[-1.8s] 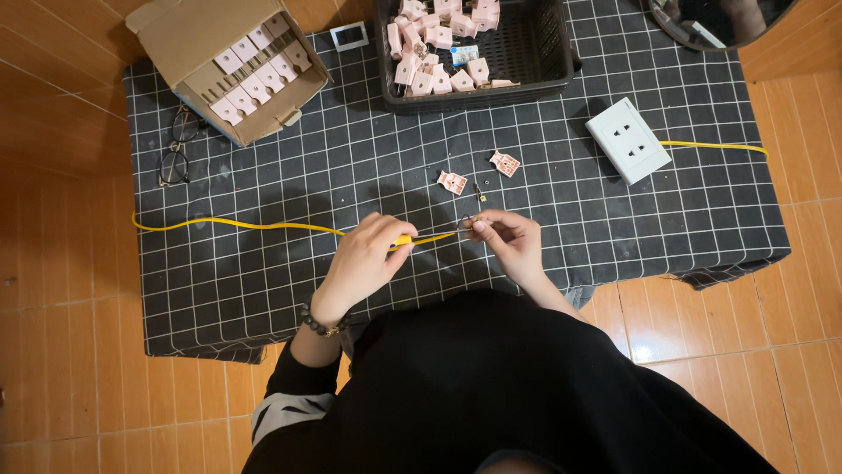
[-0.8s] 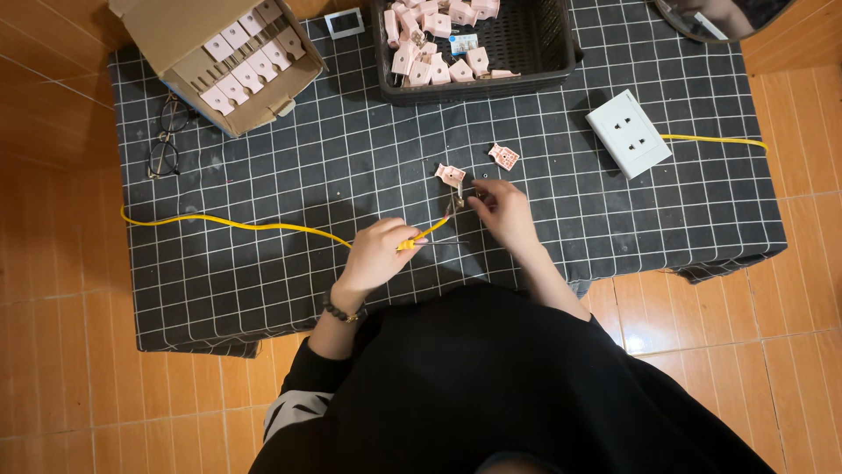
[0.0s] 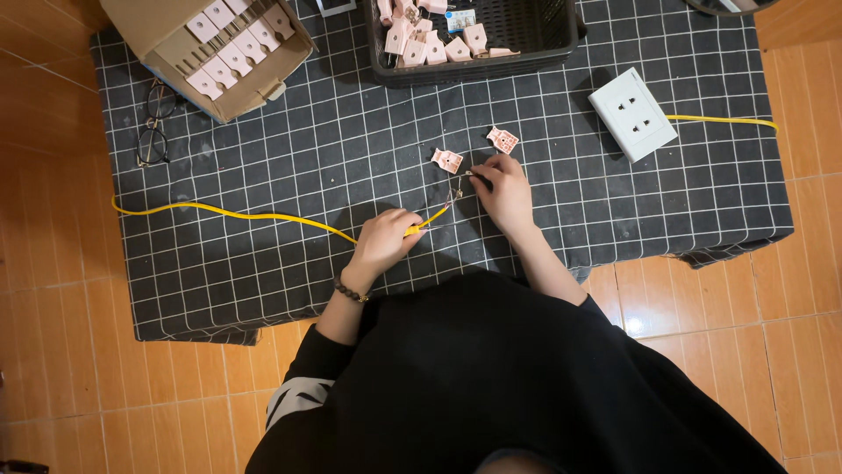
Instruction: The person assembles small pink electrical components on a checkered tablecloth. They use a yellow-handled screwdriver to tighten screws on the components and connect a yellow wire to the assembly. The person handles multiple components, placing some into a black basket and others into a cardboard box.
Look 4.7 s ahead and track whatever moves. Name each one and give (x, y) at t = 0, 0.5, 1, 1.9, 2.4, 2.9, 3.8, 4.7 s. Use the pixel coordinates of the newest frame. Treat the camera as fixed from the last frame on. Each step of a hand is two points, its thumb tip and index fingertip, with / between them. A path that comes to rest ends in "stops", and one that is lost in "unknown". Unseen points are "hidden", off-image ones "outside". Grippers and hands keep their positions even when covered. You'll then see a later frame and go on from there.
yellow-handled screwdriver: (413, 230) (413, 231) (413, 231) (412, 231) (412, 229) (418, 225) (440, 217) (485, 213)
metal plug pin: (471, 174) (476, 175) (470, 178) (452, 180) (466, 181) (463, 183) (478, 179) (475, 189)
left hand: (419, 236)/(420, 225) (420, 237)/(420, 226) (421, 235)/(422, 226) (424, 235)/(422, 228) (425, 233)/(423, 224) (427, 225)/(433, 207) (435, 219)/(464, 214) (433, 212)/(464, 210)
right hand: (470, 176)/(471, 167) (476, 172)/(476, 165) (475, 171)/(475, 168) (454, 178)/(451, 177) (473, 170)/(463, 167) (467, 172)/(458, 169) (485, 167)/(476, 161) (481, 184)/(475, 175)

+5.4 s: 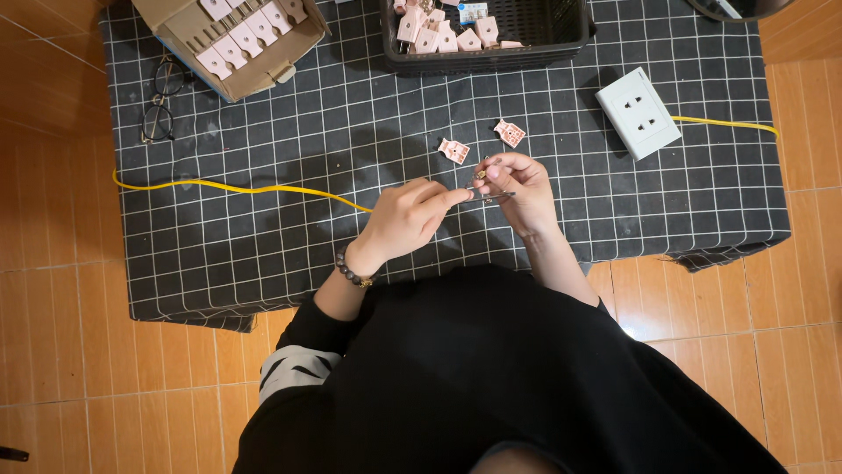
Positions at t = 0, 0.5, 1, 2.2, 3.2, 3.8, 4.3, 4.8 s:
yellow-handled screwdriver: (492, 196) (493, 199) (492, 198) (487, 209) (411, 199) (397, 198) stops
left hand: (442, 199)/(469, 195) (442, 200)/(470, 195) (442, 200)/(470, 193) (445, 208)/(473, 205) (428, 198)/(424, 180) (401, 201)/(405, 189) (387, 184)/(392, 197) (406, 198)/(408, 193)
right hand: (487, 168)/(484, 160) (490, 172)/(498, 178) (490, 171)/(487, 149) (483, 181)/(480, 177) (483, 170)/(479, 165) (484, 172)/(482, 166) (473, 177)/(477, 172) (476, 176)/(477, 172)

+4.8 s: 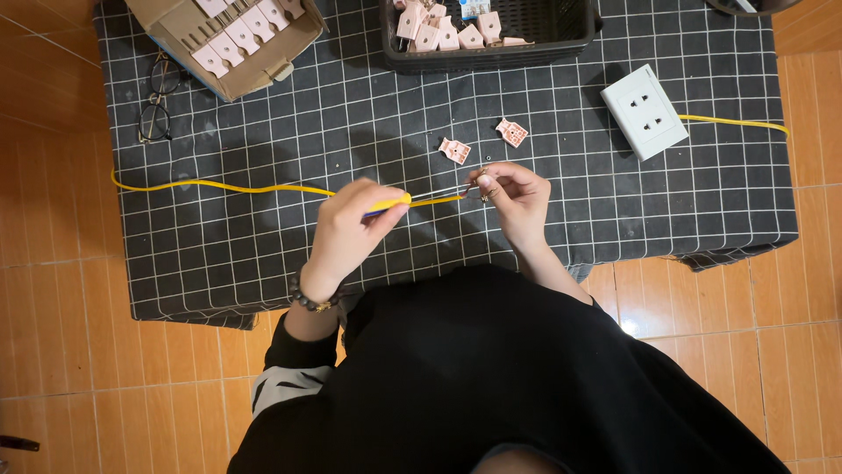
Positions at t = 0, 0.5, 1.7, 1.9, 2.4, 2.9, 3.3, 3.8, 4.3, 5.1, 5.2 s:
yellow-handled screwdriver: (397, 200) (401, 200) (411, 198) (403, 201) (362, 149) (363, 161) stops
pink plug shell half: (512, 133) (512, 133) (512, 133) (512, 133) (512, 133) (512, 133) (512, 133) (503, 140) (510, 146) (475, 156) (473, 157)
metal plug pin: (475, 178) (474, 179) (473, 180) (471, 184) (469, 188) (465, 184) (457, 166) (458, 149) (466, 142) (465, 149) (465, 150)
left hand: (403, 201)/(405, 196) (406, 205)/(409, 199) (402, 201)/(416, 192) (400, 209)/(422, 205) (366, 152)/(370, 141) (437, 207)/(441, 201) (431, 204)/(437, 199) (431, 196)/(438, 192) (437, 191)/(444, 180) (433, 196)/(455, 177) (433, 197)/(454, 179)
right hand: (475, 177)/(477, 173) (473, 177)/(476, 171) (470, 175)/(472, 171) (467, 176)/(469, 174) (473, 183)/(471, 180) (477, 170)/(475, 166) (495, 143)/(529, 106) (506, 142)/(505, 121) (517, 139)/(506, 124) (473, 165)/(470, 150) (470, 166)/(467, 152)

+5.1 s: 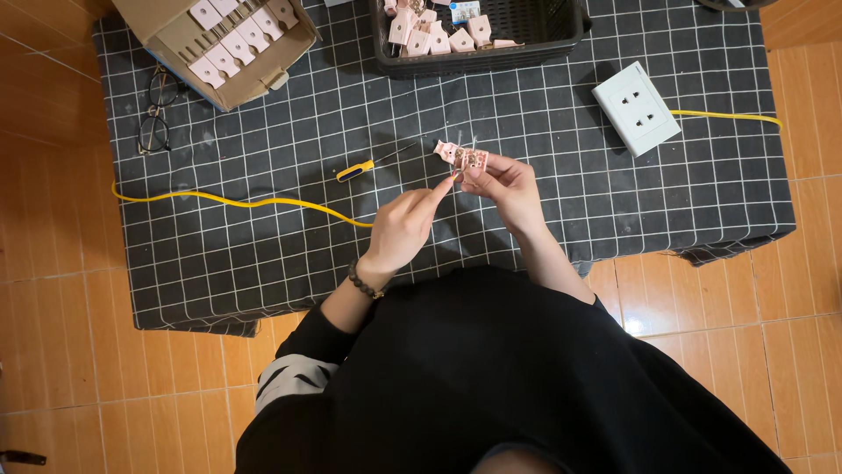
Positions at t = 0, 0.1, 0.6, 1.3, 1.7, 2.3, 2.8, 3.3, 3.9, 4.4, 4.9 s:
yellow wire: (280, 200) (280, 200) (281, 204) (283, 209) (285, 210) (286, 208) (284, 198) (278, 205) (279, 206) (281, 214) (280, 221)
pink plug shell half: (471, 161) (470, 161) (471, 168) (459, 187) (456, 197) (457, 194) (468, 170) (466, 168) (463, 171) (452, 202) (449, 213)
metal plug pin: (462, 154) (462, 154) (462, 159) hidden hidden hidden (461, 161) (465, 156) (462, 157) (453, 178) (443, 201)
left hand: (431, 201)/(452, 182) (432, 202)/(451, 183) (436, 206)/(449, 186) (444, 183)/(457, 167) (450, 186)/(458, 188) (450, 182)/(459, 183) (452, 190)/(450, 165) (457, 196)/(460, 187) (455, 205)/(462, 200) (448, 187)/(458, 175) (445, 194)/(448, 192)
right hand: (470, 169)/(467, 154) (467, 171)/(464, 156) (466, 167)/(462, 158) (452, 191)/(445, 179) (446, 207)/(439, 191) (446, 199)/(442, 188) (467, 162)/(459, 158) (478, 154)/(462, 150) (470, 159)/(456, 156) (456, 182)/(442, 178) (450, 192)/(432, 199)

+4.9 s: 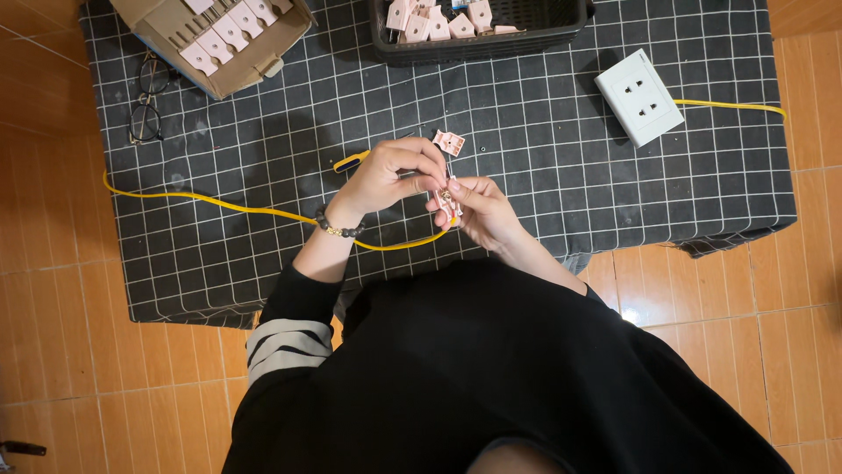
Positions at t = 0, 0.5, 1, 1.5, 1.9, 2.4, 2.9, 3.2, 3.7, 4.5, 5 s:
yellow wire: (276, 212) (275, 213) (274, 212) (273, 209) (272, 210) (275, 204) (283, 190) (286, 186) (287, 190) (287, 195) (289, 198)
pink plug shell half: (449, 204) (450, 203) (451, 204) (452, 203) (453, 204) (457, 187) (477, 173) (475, 165) (469, 162) (466, 176) (467, 176)
pink plug shell half: (449, 142) (449, 142) (449, 142) (449, 142) (449, 142) (449, 142) (454, 142) (444, 143) (450, 144) (465, 166) (463, 170)
metal plug pin: (442, 192) (444, 191) (445, 192) (446, 189) (449, 188) (452, 173) (479, 154) (481, 147) (473, 143) (467, 145) (462, 146)
left hand: (444, 185)/(448, 182) (450, 180)/(451, 182) (447, 181)/(453, 183) (449, 176)/(453, 179) (452, 178)/(457, 183) (452, 161)/(463, 162) (460, 151)/(466, 130) (448, 157)/(448, 133) (441, 148)/(454, 131) (460, 172)/(471, 155) (459, 185)/(467, 164)
right hand: (449, 182)/(431, 190) (451, 191)/(437, 200) (454, 187)/(436, 200) (448, 194)/(438, 200) (448, 199)/(440, 199) (446, 185)/(442, 182) (472, 157)/(464, 160) (476, 153)/(463, 151) (464, 154)/(455, 150) (460, 166)/(452, 151) (463, 159)/(449, 152)

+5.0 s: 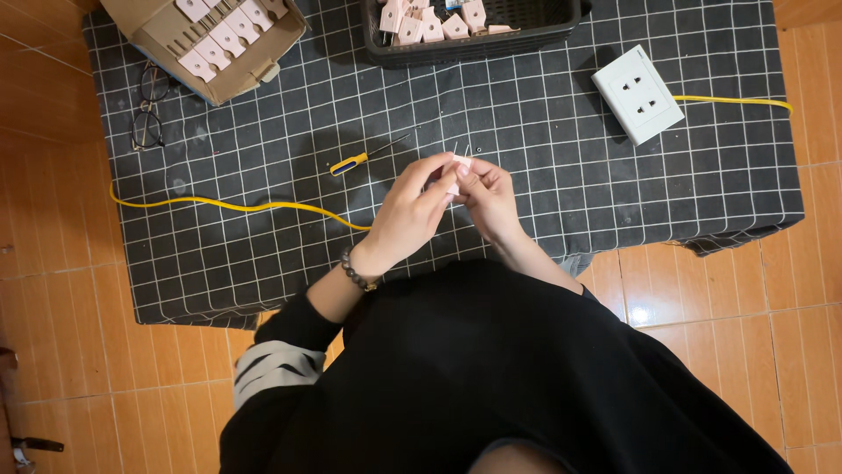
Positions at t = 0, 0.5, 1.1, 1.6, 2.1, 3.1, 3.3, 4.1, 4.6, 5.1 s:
pink plug shell half: (460, 179) (460, 164) (453, 170) (452, 173) (456, 171) (444, 175) (451, 185) (474, 197) (470, 173) (460, 171)
pink plug shell half: (457, 172) (455, 162) (450, 163) (450, 167) (454, 165) (443, 173) (450, 182) (475, 194) (470, 171) (460, 168)
metal plug pin: (455, 149) (462, 136) (447, 143) hidden hidden hidden hidden (474, 177) (469, 152) (458, 149)
left hand: (452, 188)/(459, 167) (450, 201)/(453, 196) (454, 185)/(460, 161) (459, 186)/(454, 157) (452, 189)/(458, 165) (447, 171)/(437, 172) (449, 166)/(441, 178) (491, 143)/(494, 139) (466, 154)/(457, 132) (448, 164)/(442, 151)
right hand: (457, 162)/(444, 154) (463, 149)/(444, 148) (449, 154)/(435, 155) (449, 157)/(435, 155) (438, 173)/(435, 156) (431, 187)/(437, 159) (437, 188)/(440, 180) (462, 197)/(464, 194) (459, 178)/(468, 154) (448, 175)/(452, 159)

